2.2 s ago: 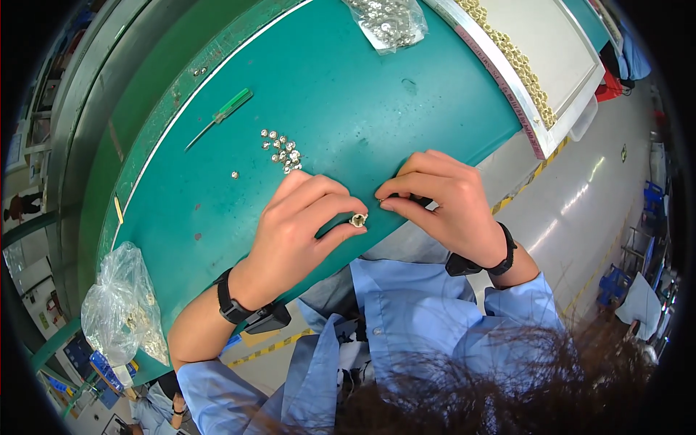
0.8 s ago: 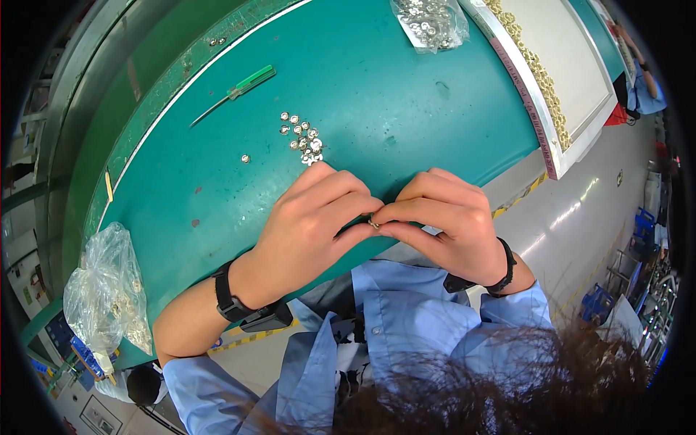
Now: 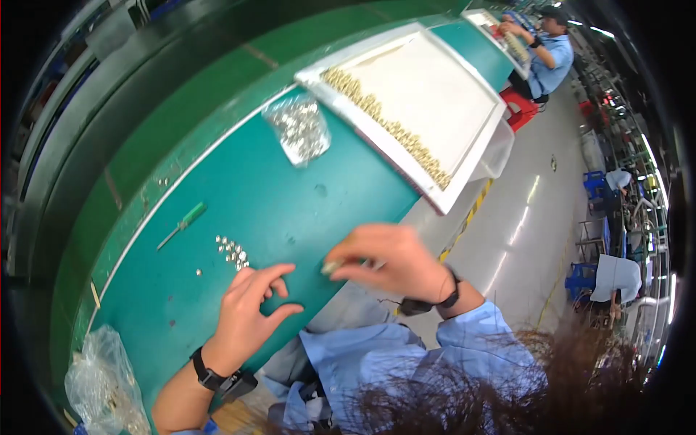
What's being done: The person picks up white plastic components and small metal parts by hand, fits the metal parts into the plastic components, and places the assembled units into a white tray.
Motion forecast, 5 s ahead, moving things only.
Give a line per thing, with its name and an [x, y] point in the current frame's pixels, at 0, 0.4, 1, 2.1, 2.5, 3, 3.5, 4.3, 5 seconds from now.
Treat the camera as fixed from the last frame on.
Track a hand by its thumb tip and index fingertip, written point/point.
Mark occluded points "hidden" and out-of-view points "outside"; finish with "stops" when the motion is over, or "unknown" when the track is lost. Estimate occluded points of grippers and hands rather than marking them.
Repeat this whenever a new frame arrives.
white plastic socket: [329, 268] [394, 112] hidden hidden hidden hidden hidden hidden hidden
clear bag of plastic sockets: [107, 386] [107, 386] [107, 386] [98, 352] [92, 394] [101, 410] [114, 422] [121, 424] [110, 407]
left hand: [299, 311]/[292, 269] [297, 303]/[292, 273] [291, 298]/[291, 279] [102, 375]/[103, 373] [91, 387]/[80, 372] [92, 390]/[68, 372] [152, 423]/[121, 386] [128, 377]/[117, 373] [124, 371]/[115, 363]
right hand: [347, 263]/[343, 246] [396, 111]/[396, 107] [390, 98]/[383, 98] [142, 349]/[103, 321] [66, 391]/[61, 376] [73, 409]/[66, 402] [81, 416]/[75, 417] [87, 413]/[80, 419] [72, 383]/[65, 384]

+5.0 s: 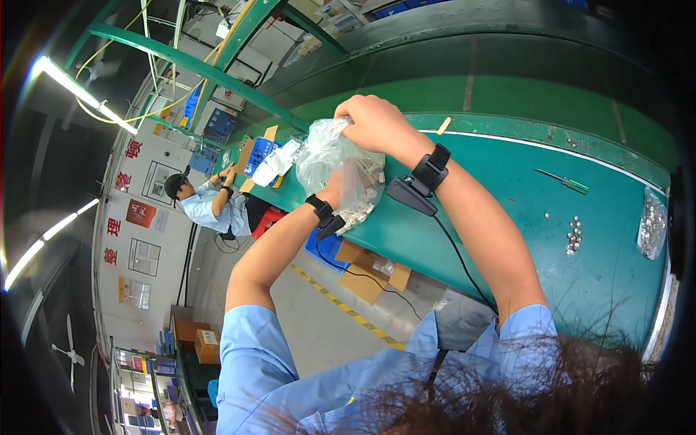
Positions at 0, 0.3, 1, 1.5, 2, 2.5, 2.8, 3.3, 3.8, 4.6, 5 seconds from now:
clear bag of plastic sockets: [339, 174] [343, 169] [351, 163] stops
handful of white plastic sockets: hidden hidden [319, 189] [500, 195] [501, 189] [488, 182] stops
left hand: [378, 179]/[376, 168] [355, 165]/[352, 150] [326, 159]/[328, 179] [499, 200]/[494, 191] [503, 204]/[501, 192] [490, 236]/[485, 222] [494, 283]/[483, 270] [492, 294]/[486, 269] [492, 285]/[494, 268] stops
right hand: [350, 131]/[337, 124] [356, 122]/[349, 118] [383, 116]/[384, 119] [536, 144]/[535, 134] [547, 227]/[551, 219] [549, 233]/[540, 222] [540, 246]/[536, 230] [541, 252]/[541, 239] [540, 254]/[540, 239] [540, 258]/[539, 242] [539, 260]/[540, 245]

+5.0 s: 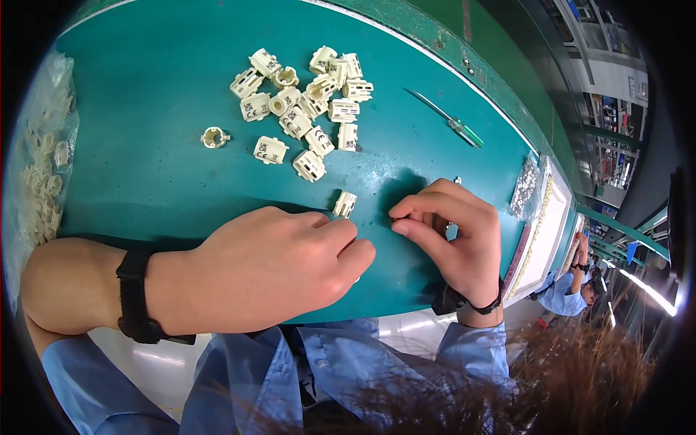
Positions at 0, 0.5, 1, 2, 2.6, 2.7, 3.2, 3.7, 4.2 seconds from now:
white plastic socket: [357, 279] [359, 278] [351, 282] [335, 290] [344, 298] stops
small round metal part: [393, 221] [364, 277] hidden hidden hidden hidden hidden hidden hidden
left hand: [324, 283]/[321, 264] [332, 283]/[326, 265] [327, 285]/[322, 268] [312, 295]/[328, 277] [322, 311]/[347, 260] [329, 282]/[351, 227] [318, 239]/[339, 216] [318, 245]/[342, 230] [322, 258]/[348, 240]
right hand: [394, 233]/[398, 215] [376, 288]/[376, 263] [362, 287]/[361, 271] [443, 242]/[450, 223] [442, 239]/[445, 229] [441, 241]/[443, 231] [387, 245]/[394, 230] [401, 244]/[409, 221] [387, 248]/[391, 235]

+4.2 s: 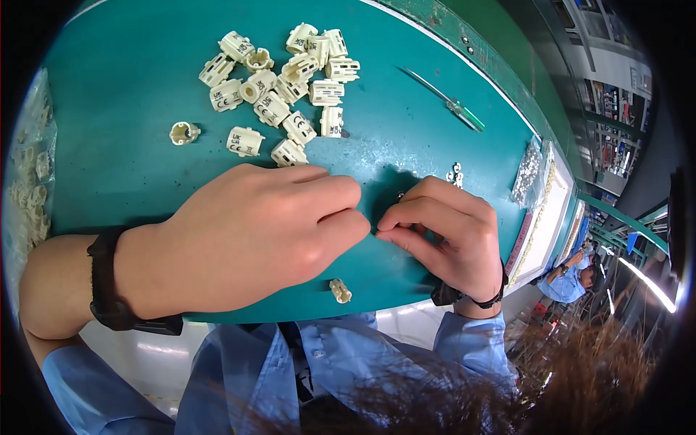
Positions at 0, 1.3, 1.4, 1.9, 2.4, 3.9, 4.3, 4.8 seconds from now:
white plastic socket: hidden [345, 253] [345, 254] [348, 254] [346, 278] stops
white plastic socket: [289, 154] [289, 154] [289, 154] [289, 154] [289, 154] [337, 237] [339, 238] [343, 244]
small round metal part: [378, 232] [350, 250] [349, 251] hidden hidden hidden hidden hidden
small round metal part: [393, 215] [393, 215] [393, 215] [393, 215] [390, 222] [372, 229] [368, 230] [345, 244]
left hand: [315, 251]/[342, 232] [320, 254]/[329, 233] [319, 253]/[328, 231] [321, 255]/[335, 233] [313, 281]/[334, 261] [316, 243]/[330, 229] [322, 246]/[328, 228] [325, 244]/[324, 230]
right hand: [383, 238]/[387, 225] [357, 261]/[360, 240] [358, 261]/[361, 240] [362, 255]/[367, 238] [400, 232]/[401, 214] [379, 240]/[383, 224] [377, 238]/[377, 224] [351, 257]/[354, 242]

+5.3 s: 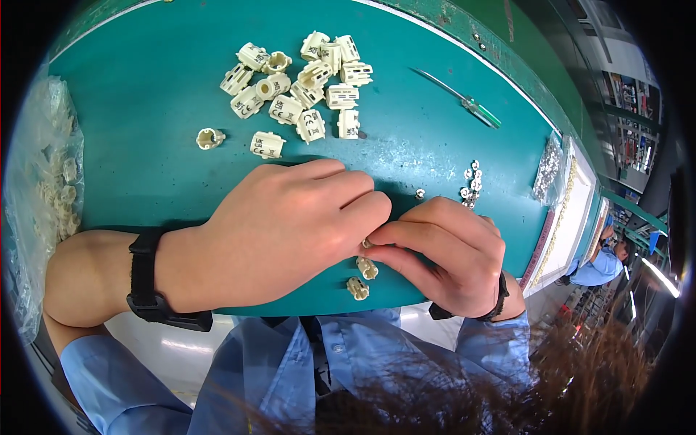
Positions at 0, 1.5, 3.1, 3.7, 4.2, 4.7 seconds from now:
white plastic socket: [367, 243] [361, 264] stops
white plastic socket: [268, 145] [347, 230] [364, 228] [369, 232] [368, 232] [364, 243]
small round metal part: hidden [400, 229] [410, 228] [374, 236] [372, 235] hidden
left hand: [348, 241]/[346, 227] [327, 236]/[355, 222] [340, 233]/[359, 216] [346, 237]/[360, 224] [345, 237]/[358, 223] [327, 245]/[357, 234]
right hand: [372, 255]/[375, 239] [409, 236]/[409, 223] [416, 230]/[418, 217] [383, 251]/[387, 233] [382, 247]/[386, 231] [438, 197]/[442, 179]

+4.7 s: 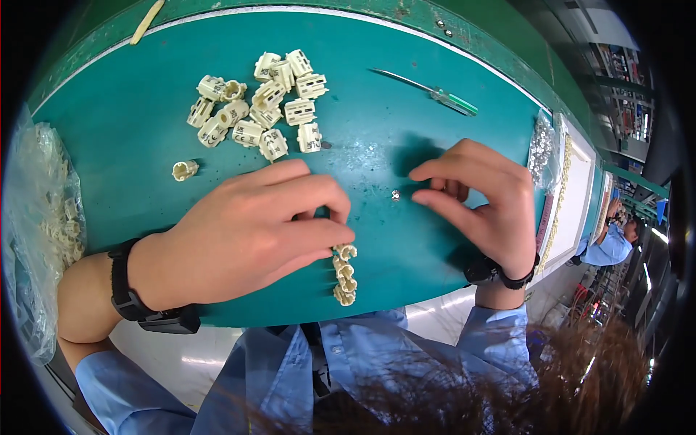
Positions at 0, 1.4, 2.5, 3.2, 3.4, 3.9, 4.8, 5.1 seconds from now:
white plastic socket: [345, 251] [347, 267] stops
white plastic socket: [185, 170] [190, 171] [333, 235] [344, 243] [343, 243] [337, 247] [335, 263] [335, 263]
white plastic socket: [273, 145] [273, 145] [273, 145] [273, 145] [273, 145] [273, 145] [273, 145] [273, 164]
small round metal part: hidden hidden [389, 217] [350, 246] [348, 245] hidden hidden hidden
left hand: [311, 256]/[338, 243] [177, 187]/[190, 159] [307, 236]/[325, 218] [321, 250]/[329, 232] [323, 252]/[329, 233] [313, 256]/[326, 232] [260, 189]/[271, 146] [255, 180]/[271, 148]
right hand: [420, 196]/[420, 177] [394, 294]/[404, 287] [402, 228]/[407, 209] [367, 255]/[367, 236] [360, 258]/[360, 238] [382, 240]/[385, 219] [396, 230]/[398, 213] [393, 227]/[396, 216]

